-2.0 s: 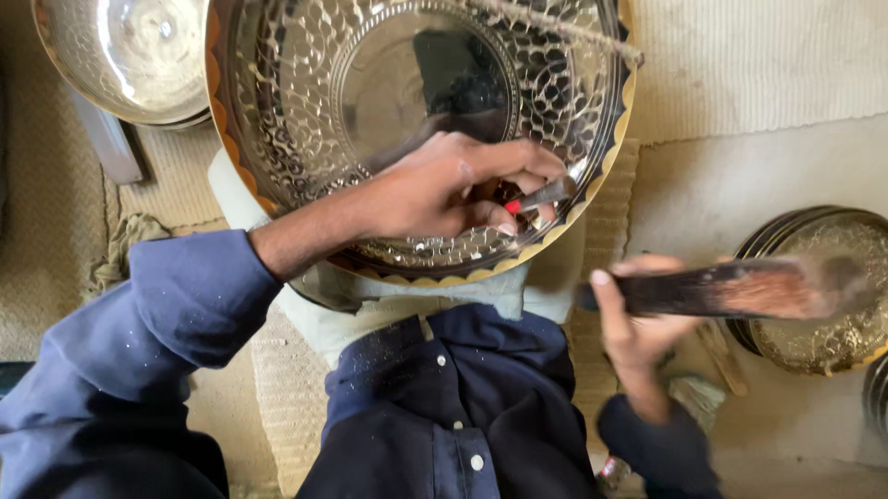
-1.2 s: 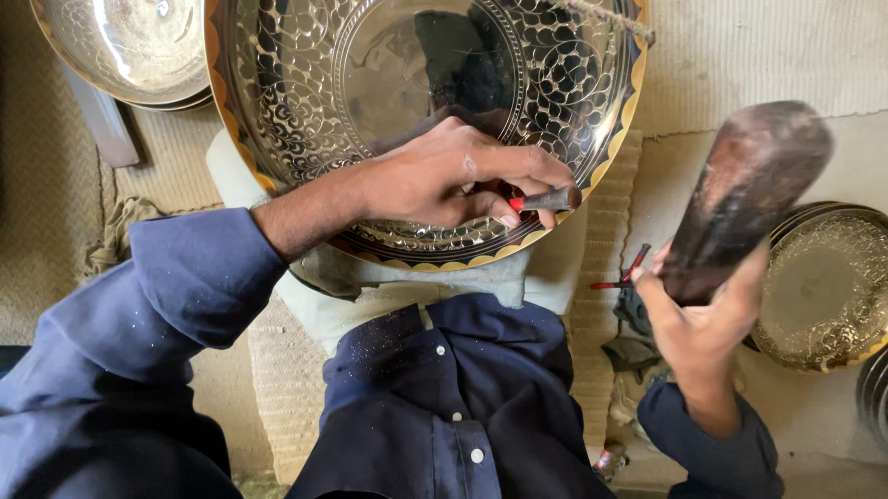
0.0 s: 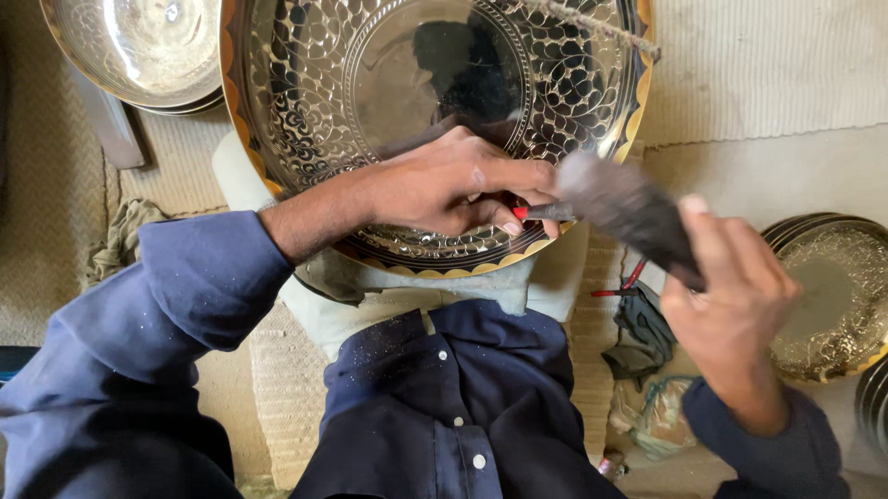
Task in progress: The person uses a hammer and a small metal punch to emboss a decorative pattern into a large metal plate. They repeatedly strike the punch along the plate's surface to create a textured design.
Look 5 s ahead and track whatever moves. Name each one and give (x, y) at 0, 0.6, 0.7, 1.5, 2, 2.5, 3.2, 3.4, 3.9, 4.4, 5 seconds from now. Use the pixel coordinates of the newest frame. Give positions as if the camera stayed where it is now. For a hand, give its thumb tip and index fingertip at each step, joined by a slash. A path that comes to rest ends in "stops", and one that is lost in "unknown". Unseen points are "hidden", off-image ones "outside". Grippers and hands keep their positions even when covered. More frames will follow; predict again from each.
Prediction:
dark wooden mallet: (631, 215) (697, 226) (686, 221) (633, 211) (745, 292) (746, 229) (659, 202) (655, 206) (701, 202) (785, 176) (681, 222)
metal punch with red band: (545, 212) (550, 213) (549, 214) (549, 201) (559, 208) (561, 199) stops
left hand: (512, 221)/(569, 196) (517, 225)/(579, 192) (518, 228)/(580, 189) (523, 223)/(577, 174) (529, 226)/(587, 186) (538, 224)/(589, 177) (533, 213)/(568, 178) (531, 212)/(561, 177) (530, 210)/(588, 166) (538, 218)/(588, 168) (527, 216)/(587, 179)
right hand: (673, 267)/(704, 213) (678, 257)/(710, 229) (684, 260)/(726, 210) (640, 274)/(697, 214) (649, 279)/(788, 282) (672, 270)/(745, 229) (717, 241)/(724, 188) (715, 239)/(721, 187) (694, 261)/(747, 201) (689, 257)/(790, 176) (662, 270)/(726, 220)

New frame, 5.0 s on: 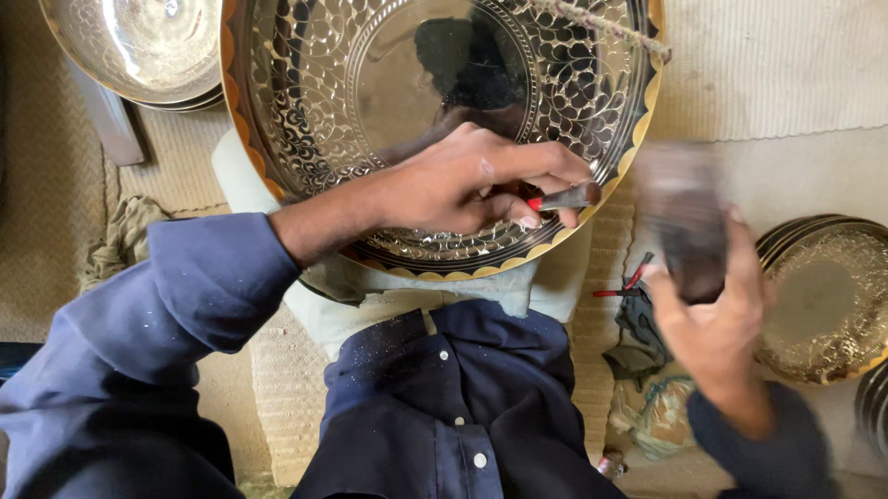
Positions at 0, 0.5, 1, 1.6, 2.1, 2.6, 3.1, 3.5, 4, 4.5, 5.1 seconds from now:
dark wooden mallet: (684, 222) (737, 286) (614, 270) (650, 241) (734, 231) (738, 229) (635, 237) (735, 204) (623, 206) (741, 140) (705, 144)
metal punch with red band: (562, 200) (542, 236) (538, 237) (547, 218) (549, 218) (549, 223) (544, 221) (542, 202) (535, 201) (541, 180) (538, 182)
left hand: (530, 214)/(593, 177) (512, 238)/(583, 222) (498, 232)/(576, 227) (500, 219)/(576, 212) (488, 211)/(573, 206) (495, 220)/(573, 211) (499, 215)/(568, 208) (521, 227)/(561, 180) (524, 228)/(548, 177) (526, 214)/(547, 155) (518, 209)/(552, 154)
right hand: (664, 269)/(729, 219) (618, 299)/(742, 294) (640, 315)/(662, 287) (665, 290)/(697, 245) (659, 276)/(715, 240) (671, 278)/(712, 249) (669, 279)/(690, 238) (676, 262)/(781, 217) (672, 243)/(678, 193) (664, 232)/(744, 149) (667, 232)/(719, 146)

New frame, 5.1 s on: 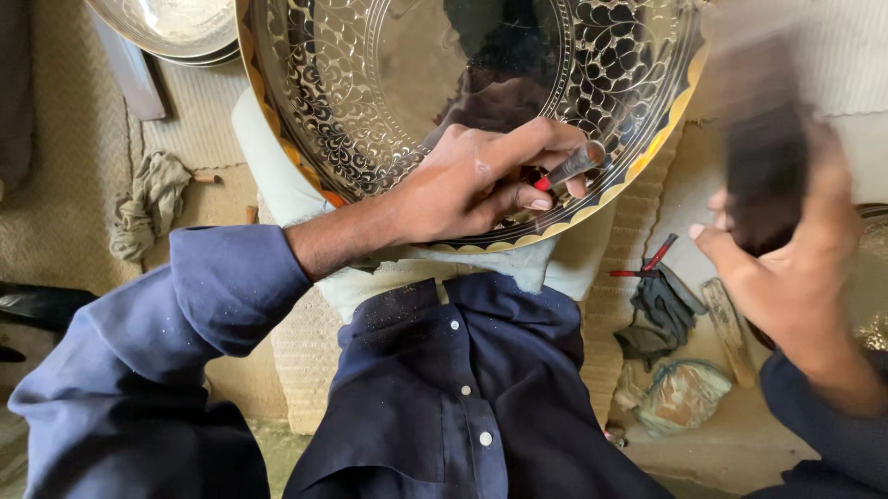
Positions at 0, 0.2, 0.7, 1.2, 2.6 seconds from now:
dark wooden mallet: (760, 132) (727, 148) (806, 118) (665, 166) (705, 85)
metal punch with red band: (569, 168) (569, 168) (568, 168) (560, 175) (522, 136)
left hand: (544, 196)/(587, 138) (546, 199)/(585, 139) (550, 201)/(587, 140) (544, 200)/(566, 148) (527, 180)/(536, 119)
right hand: (703, 225)/(777, 136) (707, 223)/(789, 139) (710, 223)/(809, 135) (735, 215)/(730, 150) (710, 185)/(741, 109)

